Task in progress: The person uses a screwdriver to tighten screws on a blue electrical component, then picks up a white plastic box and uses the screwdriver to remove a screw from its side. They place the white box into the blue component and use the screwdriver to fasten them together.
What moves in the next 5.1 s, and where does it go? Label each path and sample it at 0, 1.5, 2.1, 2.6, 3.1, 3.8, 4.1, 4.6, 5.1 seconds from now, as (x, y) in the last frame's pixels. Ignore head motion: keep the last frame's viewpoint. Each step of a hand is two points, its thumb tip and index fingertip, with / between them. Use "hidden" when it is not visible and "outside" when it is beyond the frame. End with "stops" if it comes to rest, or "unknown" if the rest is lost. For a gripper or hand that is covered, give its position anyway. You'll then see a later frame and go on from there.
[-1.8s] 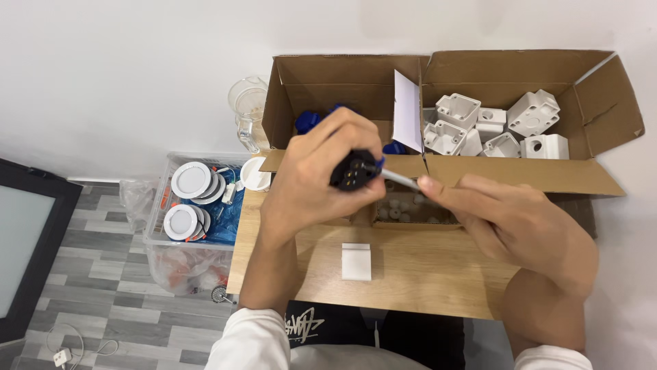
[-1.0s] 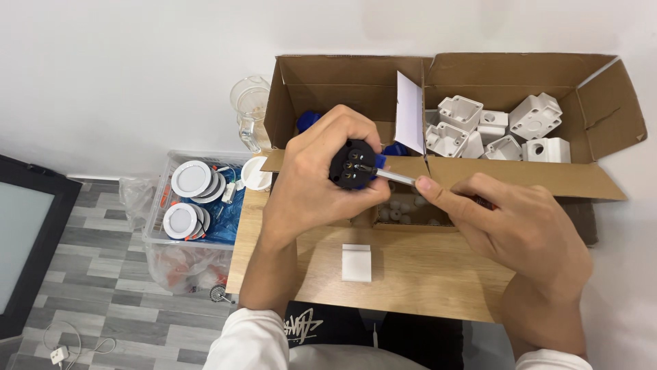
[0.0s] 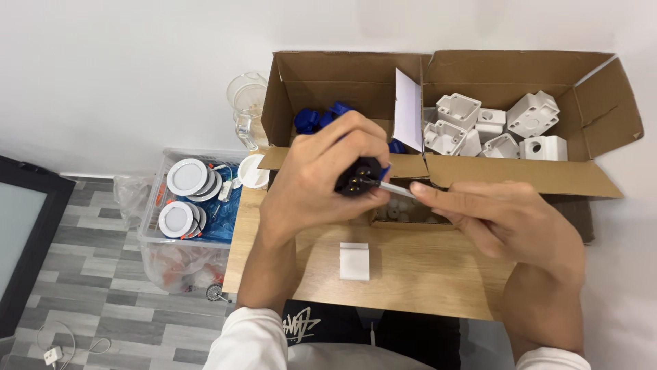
blue electrical socket with flip lid: (360, 176) (350, 166) (350, 173) (361, 169) (361, 175) (362, 165) (370, 168) stops
screwdriver: (407, 192) (397, 188) (414, 188) (416, 190) (405, 192) (418, 176) (419, 178) (416, 179) (415, 189)
left hand: (386, 172)/(386, 165) (389, 165)/(370, 154) (386, 162)/(369, 151) (396, 179)/(385, 156) (384, 180)/(385, 169) (384, 166)/(384, 154) (394, 171)/(393, 158) (389, 170)/(389, 159) (400, 177)/(393, 162)
right hand: (465, 204)/(422, 197) (456, 190)/(411, 189) (464, 203)/(430, 190) (474, 203)/(435, 195) (455, 214)/(421, 196) (468, 197)/(432, 183) (472, 193)/(436, 182) (470, 197)/(432, 185) (468, 201)/(432, 190)

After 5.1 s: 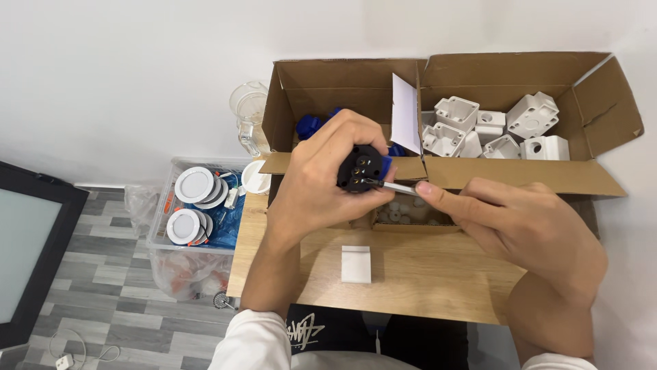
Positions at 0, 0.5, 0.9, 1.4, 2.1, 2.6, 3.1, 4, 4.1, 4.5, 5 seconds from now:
blue electrical socket with flip lid: (362, 169) (352, 153) (358, 141) (364, 140) (398, 166) (421, 176) (433, 182) (434, 191) (434, 192) (435, 193) (439, 201)
screwdriver: (412, 191) (417, 183) (469, 175) (462, 193) (457, 263) (453, 215) (491, 207) (525, 211) (523, 215) (511, 227) (555, 183)
left hand: (393, 179)/(383, 164) (397, 167)/(373, 135) (383, 163)/(369, 117) (392, 180)/(364, 119) (374, 149)/(435, 131) (404, 166)/(457, 141) (411, 148)/(469, 167) (411, 153)/(474, 183) (410, 155)/(474, 186) (409, 158)/(471, 189) (403, 163)/(477, 219)
right hand: (465, 202)/(428, 192) (459, 196)/(433, 180) (471, 182)/(468, 158) (466, 188)/(462, 173) (421, 228)/(449, 208) (432, 210)/(444, 171) (455, 212)/(465, 170) (475, 211)/(474, 177) (474, 215)/(473, 178) (464, 227)/(472, 186) (516, 180)/(502, 179)

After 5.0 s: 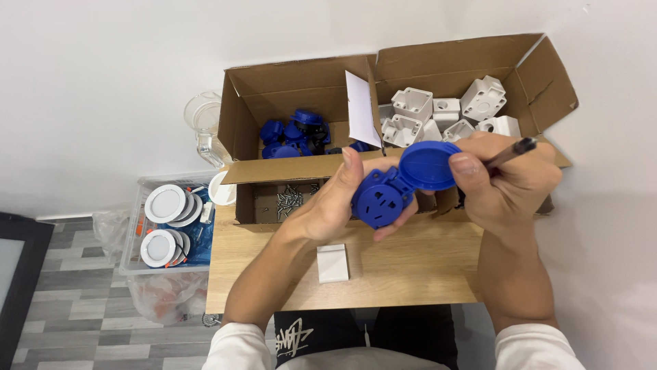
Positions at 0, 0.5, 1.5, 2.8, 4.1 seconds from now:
blue electrical socket with flip lid: (395, 190) (393, 191) (390, 193) (373, 163) (374, 149)
screwdriver: (499, 159) (496, 167) (479, 203) (433, 172) (442, 169)
left hand: (348, 156)/(433, 203) (349, 157)/(428, 201) (346, 160)/(424, 198) (397, 194)/(382, 149) (376, 173)/(365, 118)
right hand: (463, 160)/(454, 161) (459, 167)/(448, 160) (438, 195)/(437, 176) (404, 162)/(397, 139) (404, 166)/(407, 133)

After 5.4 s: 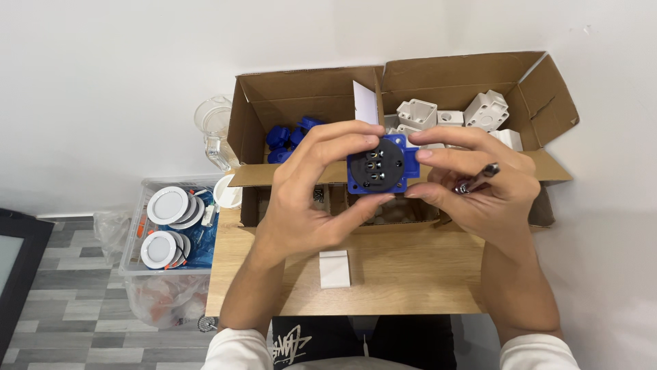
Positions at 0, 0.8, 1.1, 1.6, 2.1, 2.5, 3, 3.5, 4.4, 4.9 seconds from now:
blue electrical socket with flip lid: (380, 164) (381, 168) (382, 170) (390, 167) (304, 113) (294, 138) (264, 147) stops
screwdriver: (473, 182) (473, 190) (466, 192) (466, 188) (420, 199) (336, 271) (348, 266) (474, 195) (480, 210) (468, 203)
white plastic box: (335, 268) (335, 268) (335, 268) (335, 268) (335, 268) (335, 268) (336, 268) (385, 207) (393, 187) (388, 194)
left hand: (393, 199)/(376, 146) (382, 192)/(375, 156) (377, 188)/(377, 160) (402, 228)/(392, 147) (293, 118)/(307, 103) (300, 161)/(297, 142) (273, 134)/(261, 133) (318, 214)/(311, 153) (382, 245)/(357, 156) (369, 223)/(359, 196)
right hand: (410, 192)/(427, 160) (422, 191)/(429, 151) (416, 183)/(425, 147) (421, 167)/(432, 161) (386, 218)/(383, 188) (323, 283)/(326, 281) (337, 293)/(325, 252) (388, 267)/(391, 162) (390, 258)/(418, 134) (405, 237)/(402, 146)

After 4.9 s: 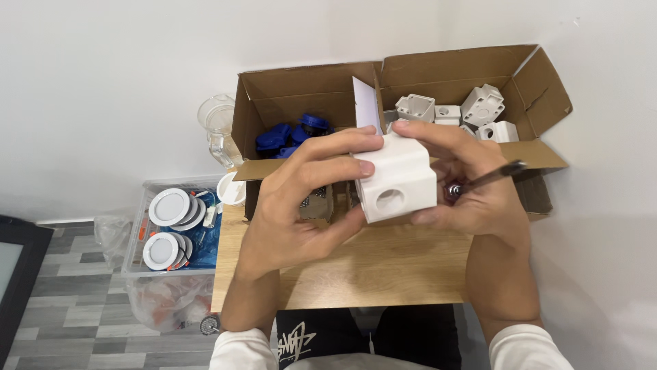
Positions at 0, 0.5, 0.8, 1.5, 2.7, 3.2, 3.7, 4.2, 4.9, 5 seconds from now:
screwdriver: (472, 185) (484, 191) (479, 182) (501, 198) (487, 191) (485, 193) (436, 163) (423, 158) stops
white plastic box: (395, 177) (391, 173) (394, 165) (385, 185) (384, 185) (380, 185) (368, 182) (377, 179) (377, 187) (377, 186)
left hand: (378, 204)/(369, 175) (384, 228)/(353, 133) (389, 219)/(362, 157) (388, 226)/(363, 150) (377, 208)/(354, 162) (390, 218)/(374, 164) (390, 188)/(366, 150) (402, 178)/(390, 147) (395, 180)/(393, 155) (398, 184)/(394, 157)
right hand: (412, 220)/(406, 133) (403, 217)/(431, 128) (439, 223)/(422, 116) (410, 213)/(431, 144) (422, 207)/(414, 145) (414, 210)/(408, 154) (391, 195)/(376, 142) (388, 179)/(361, 129) (389, 187)/(358, 134) (390, 187)/(356, 136)

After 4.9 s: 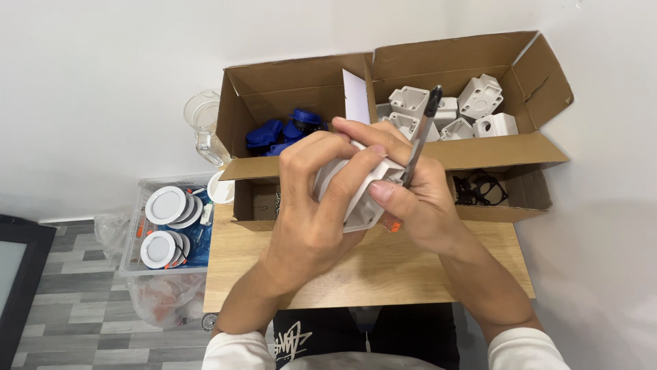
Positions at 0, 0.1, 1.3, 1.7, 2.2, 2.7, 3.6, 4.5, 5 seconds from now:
screwdriver: (414, 160) (414, 160) (436, 175) (429, 170) (389, 193) (406, 177) (413, 172) stops
white plastic box: (361, 189) (361, 188) (377, 194) (374, 197) (358, 171) stops
left hand: (382, 181)/(379, 154) (386, 185)/(380, 156) (399, 220)/(380, 162) (399, 217)/(374, 166) (380, 190)/(323, 164) (375, 178)/(348, 173) (358, 175)/(353, 174) (358, 175)/(353, 175) (366, 176)/(352, 175)
right hand: (375, 188)/(344, 132) (376, 188)/(343, 133) (386, 196)/(358, 132) (384, 197)/(360, 130) (353, 220)/(353, 126) (360, 211)/(358, 128) stops

